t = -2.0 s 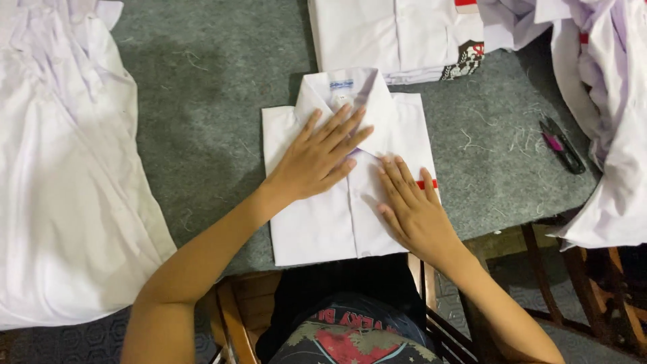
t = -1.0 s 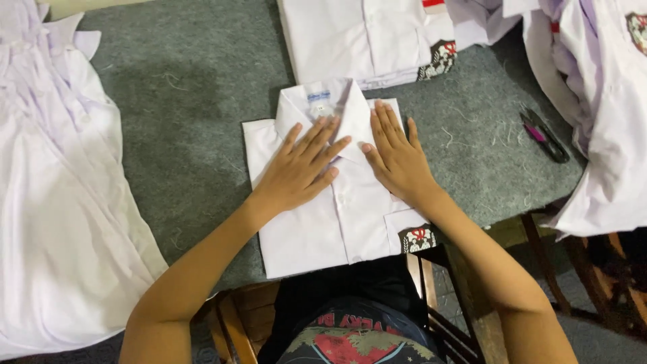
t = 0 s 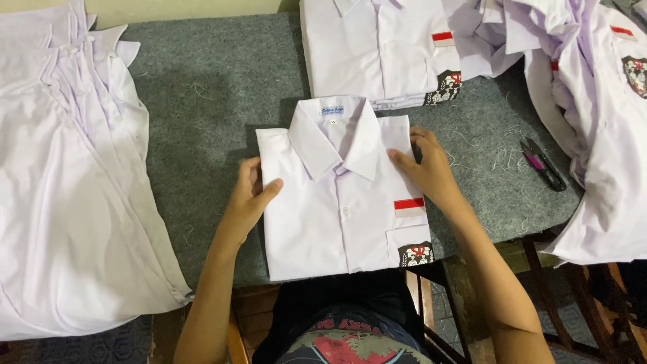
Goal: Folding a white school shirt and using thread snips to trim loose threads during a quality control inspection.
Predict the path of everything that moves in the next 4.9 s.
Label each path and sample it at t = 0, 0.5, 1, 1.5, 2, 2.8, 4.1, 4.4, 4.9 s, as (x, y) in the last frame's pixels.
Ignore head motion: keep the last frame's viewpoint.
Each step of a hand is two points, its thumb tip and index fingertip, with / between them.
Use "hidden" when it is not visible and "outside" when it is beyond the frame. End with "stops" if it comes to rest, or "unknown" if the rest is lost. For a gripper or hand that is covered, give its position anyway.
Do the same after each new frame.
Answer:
folded white school shirt: (344, 193) (344, 193) (343, 194) (361, 160) (397, 4) (383, 20) (383, 30) stops
left hand: (284, 182)/(268, 161) (283, 167)/(257, 147) (289, 164)/(285, 162) (294, 117)/(292, 118) outside outside (369, 19)/outside (355, 45)/(340, 10) outside
right hand: (391, 155)/(403, 147) (386, 160)/(389, 159) (398, 163)/(401, 143) (418, 151)/(428, 130) outside outside outside (404, 27)/(418, 4) outside

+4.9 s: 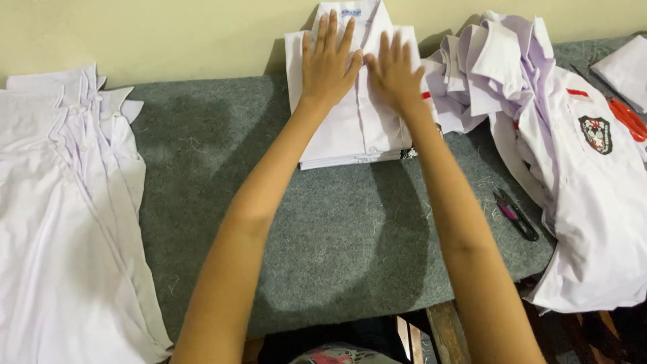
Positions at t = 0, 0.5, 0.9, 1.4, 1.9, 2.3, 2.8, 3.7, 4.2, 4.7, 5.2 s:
unfolded white school shirt: (71, 233) (71, 233) (71, 233) (71, 233) (71, 233) (71, 233) (75, 242) (198, 244) (358, 253) (361, 263) (348, 246)
left hand: (359, 51)/(351, 19) (360, 66)/(339, 33) (322, 207)/(321, 173) (290, 255)/(288, 227) (106, 240)/(112, 223) outside outside (98, 279)/(103, 285) (329, 281)/(324, 262) (317, 256)/(302, 239) (231, 232)/(239, 230)
right hand: (368, 53)/(386, 32) (367, 81)/(382, 57) (358, 180)/(358, 164) (325, 255)/(322, 227) (201, 225)/(195, 218) (107, 188)/(107, 178) (83, 192)/(97, 191) (220, 175)/(207, 149) (405, 198)/(398, 169) (439, 228)/(421, 248) (464, 214)/(463, 193)

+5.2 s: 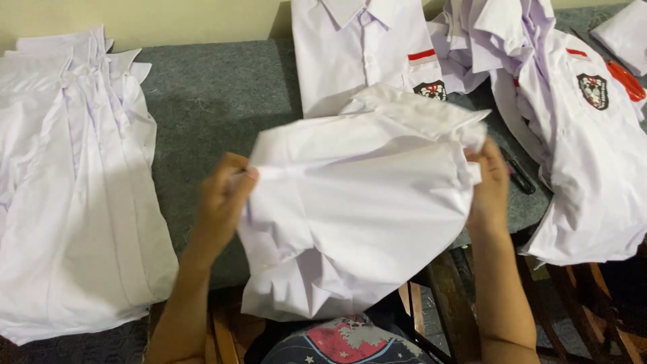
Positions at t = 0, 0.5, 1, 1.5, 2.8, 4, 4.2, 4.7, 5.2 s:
unfolded white school shirt: (354, 202) (288, 203) (283, 209) (282, 198) (318, 198) (320, 150) (315, 129) (319, 136) (329, 162)
left hand: (248, 173)/(254, 175) (166, 167)/(164, 166) (313, 197)/(333, 150) (226, 127)/(224, 146) (288, 173)/(289, 180) (148, 104)/(157, 107) (189, 110)/(183, 99) (265, 184)/(229, 155) (313, 230)/(306, 187)
right hand: (466, 162)/(466, 143) (330, 179)/(316, 170) (262, 277)/(254, 232) (356, 210)/(359, 204) (310, 338)/(295, 306) (493, 62)/(553, 43) (456, 62)/(471, 44) (371, 190)/(374, 173) (361, 298)/(374, 310)

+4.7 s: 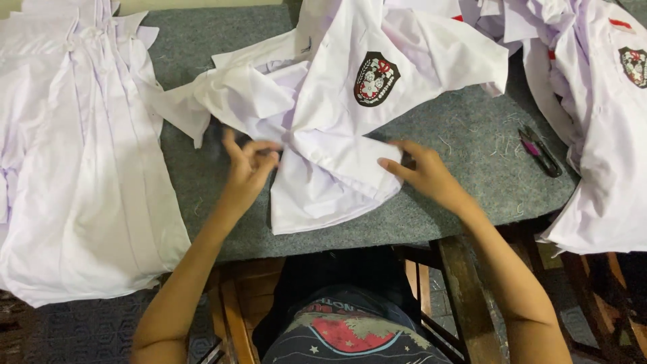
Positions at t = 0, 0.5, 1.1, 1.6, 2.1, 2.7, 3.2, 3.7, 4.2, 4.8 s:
unfolded white school shirt: (334, 106) (342, 135) (342, 147) (327, 147) (333, 165) (328, 165) (333, 157) (335, 161) (337, 163) (356, 154)
left hand: (276, 155)/(239, 124) (324, 204)/(318, 160) (355, 279)/(330, 214) (348, 295)/(343, 292) (356, 303)/(362, 291) (233, 113)/(206, 108) (266, 104)/(264, 108) (307, 106)/(320, 91) (286, 129)/(277, 107) (332, 188)/(298, 132)
right hand: (385, 165)/(389, 148) (371, 275)/(383, 287) (375, 301)/(392, 297) (321, 131)/(319, 107) (295, 166)/(295, 163) (287, 113)/(291, 106) (324, 117)/(332, 118) (321, 134)/(327, 126) (354, 140)/(357, 122) (445, 65)/(436, 77)

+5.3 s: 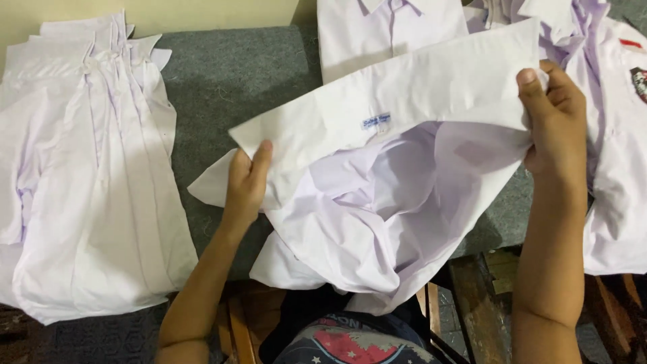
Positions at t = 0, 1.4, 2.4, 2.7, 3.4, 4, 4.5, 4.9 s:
unfolded white school shirt: (379, 177) (376, 168) (356, 184) (358, 195) (354, 193) (373, 173) (357, 182) (357, 182)
black and pink thread snips: (548, 173) (548, 173) (548, 173) (548, 173) (548, 173) (548, 173) (546, 172) (522, 154)
left hand: (268, 144)/(267, 167) (224, 147)/(232, 128) (241, 140)/(229, 123) (238, 139)/(230, 119) (309, 137)/(311, 131) (426, 209)/(454, 198) (425, 219)/(447, 201) (410, 182)/(412, 181)
right hand: (525, 69)/(520, 71) (530, 10)/(550, 36) (447, 87)/(446, 80) (309, 162)/(317, 152) (328, 130)/(332, 129) (541, 143)/(532, 128) (543, 179)/(556, 167) (522, 165)/(520, 147)

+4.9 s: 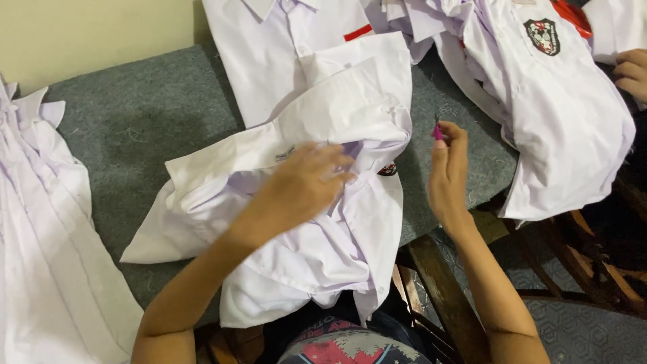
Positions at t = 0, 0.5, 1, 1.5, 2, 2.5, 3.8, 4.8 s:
black and pink thread snips: (439, 131) (267, 155) (242, 131) (237, 145) (238, 146) (240, 146) (266, 87) (441, 141)
left hand: (344, 183)/(347, 182) (226, 184)/(227, 161) (200, 155)/(214, 147) (198, 155)/(208, 153) (199, 155)/(208, 152) (201, 153)/(209, 155) (224, 157)/(231, 148) (373, 192)/(367, 191)
right hand: (442, 142)/(438, 123) (264, 168)/(261, 146) (247, 147)/(246, 131) (241, 156)/(234, 143) (245, 152)/(236, 142) (246, 151)/(250, 146) (274, 103)/(266, 76) (439, 152)/(439, 138)

